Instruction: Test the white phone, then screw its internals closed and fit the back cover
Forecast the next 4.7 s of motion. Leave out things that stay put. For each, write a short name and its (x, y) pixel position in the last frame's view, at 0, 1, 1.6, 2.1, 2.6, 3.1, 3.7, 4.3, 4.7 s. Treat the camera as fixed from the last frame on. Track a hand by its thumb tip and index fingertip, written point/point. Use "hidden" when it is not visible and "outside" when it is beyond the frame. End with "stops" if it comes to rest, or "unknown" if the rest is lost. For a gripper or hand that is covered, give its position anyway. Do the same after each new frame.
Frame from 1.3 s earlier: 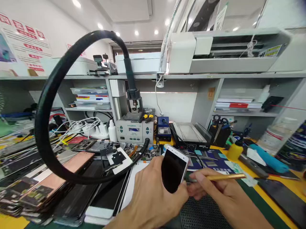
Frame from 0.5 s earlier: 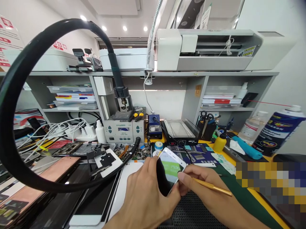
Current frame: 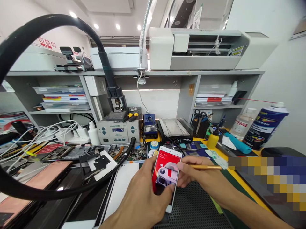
white smartphone: (166, 176) (169, 172) (162, 165) (155, 160) (157, 160) (154, 156) (162, 163) (164, 165) (163, 166)
thin gold-handled tool: (202, 167) (204, 168) (208, 167) (189, 164) (192, 177) (186, 177) stops
left hand: (174, 183)/(166, 160) (160, 157)/(182, 165) (156, 155)/(174, 163) (146, 149)/(164, 155) (148, 150)/(170, 156) (147, 149)/(165, 152) (154, 153)/(173, 160) (156, 156)/(174, 163) (154, 156)/(174, 161)
right hand: (176, 162)/(175, 171) (179, 171)/(173, 155) (185, 155)/(182, 150) (193, 182)/(206, 183) (204, 178)/(207, 177) (193, 173)/(197, 175) (179, 193)/(165, 175) (178, 189)/(167, 165) (180, 184)/(170, 160)

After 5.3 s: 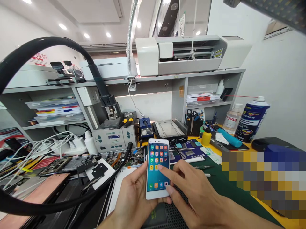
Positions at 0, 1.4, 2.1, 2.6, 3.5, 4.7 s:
white smartphone: (158, 168) (161, 170) (154, 165) (152, 163) (171, 171) (183, 172)
left hand: (150, 161)/(168, 162) (153, 163)/(167, 160) (146, 159)/(163, 158) (143, 157)/(162, 157) (181, 189)/(160, 158) (177, 192)/(167, 162)
right hand: (172, 190)/(159, 168) (171, 194)/(156, 172) (178, 177)/(170, 158) (175, 165)/(178, 173) (174, 191)/(160, 164) (196, 165)/(165, 169)

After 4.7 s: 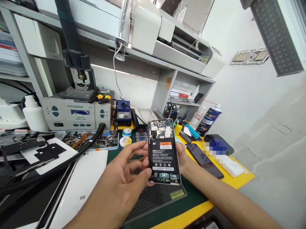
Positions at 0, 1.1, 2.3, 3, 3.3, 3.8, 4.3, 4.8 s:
white smartphone: (163, 151) (149, 156) (141, 150) (141, 151) (141, 150) (140, 149) (138, 145) (134, 148)
left hand: (158, 168)/(148, 143) (159, 165)/(146, 144) (131, 149)/(155, 148) (132, 147)/(155, 148) (133, 145)/(154, 148) (133, 141)/(154, 146) (131, 138)/(150, 147) (127, 140)/(147, 159)
right hand: (176, 145)/(143, 150) (150, 157)/(141, 149) (158, 147)/(145, 145) (160, 139)/(152, 129) (160, 139)/(152, 129) (159, 141)/(153, 127) (158, 145)/(153, 126) (157, 150)/(151, 127)

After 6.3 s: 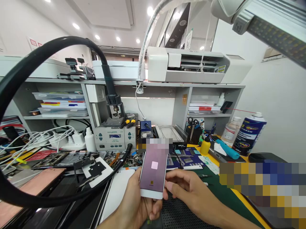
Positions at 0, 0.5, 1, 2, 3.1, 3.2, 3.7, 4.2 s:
right hand: (166, 182)/(158, 180) (167, 181)/(157, 180) (167, 180)/(158, 180) (166, 178)/(157, 179) (167, 184)/(158, 183) (166, 185)/(159, 188) (166, 186)/(162, 193) (166, 184)/(162, 190)

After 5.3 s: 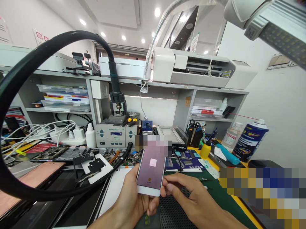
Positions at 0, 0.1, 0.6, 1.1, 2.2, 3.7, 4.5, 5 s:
white smartphone: (152, 167) (152, 167) (152, 167) (152, 167) (153, 168) (159, 173) stops
left hand: (146, 165)/(167, 180) (146, 165)/(166, 180) (147, 166)/(166, 180) (146, 165)/(167, 181) (147, 166)/(167, 182) (150, 167)/(171, 191) stops
right hand: (169, 185)/(162, 188) (168, 184)/(162, 188) (169, 184)/(161, 188) (169, 183)/(158, 180) (169, 183)/(160, 187) (182, 170)/(180, 148) (181, 176)/(176, 152) (182, 179)/(172, 165)

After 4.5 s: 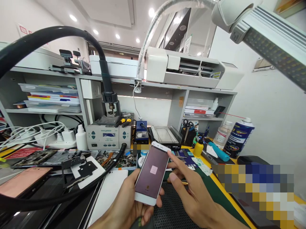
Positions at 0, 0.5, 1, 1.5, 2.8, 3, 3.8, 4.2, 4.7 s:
left hand: (145, 168)/(166, 192) (144, 169)/(165, 192) (145, 169)/(162, 186) (144, 168)/(159, 186) (144, 168)/(160, 187) (144, 169)/(162, 186) stops
right hand: (174, 175)/(168, 152) (174, 178)/(164, 165) (171, 194)/(158, 186) (171, 195)/(158, 192) (171, 194)/(156, 187) (171, 194)/(155, 183) (173, 191)/(161, 171) (173, 192)/(161, 175) (171, 190)/(160, 173)

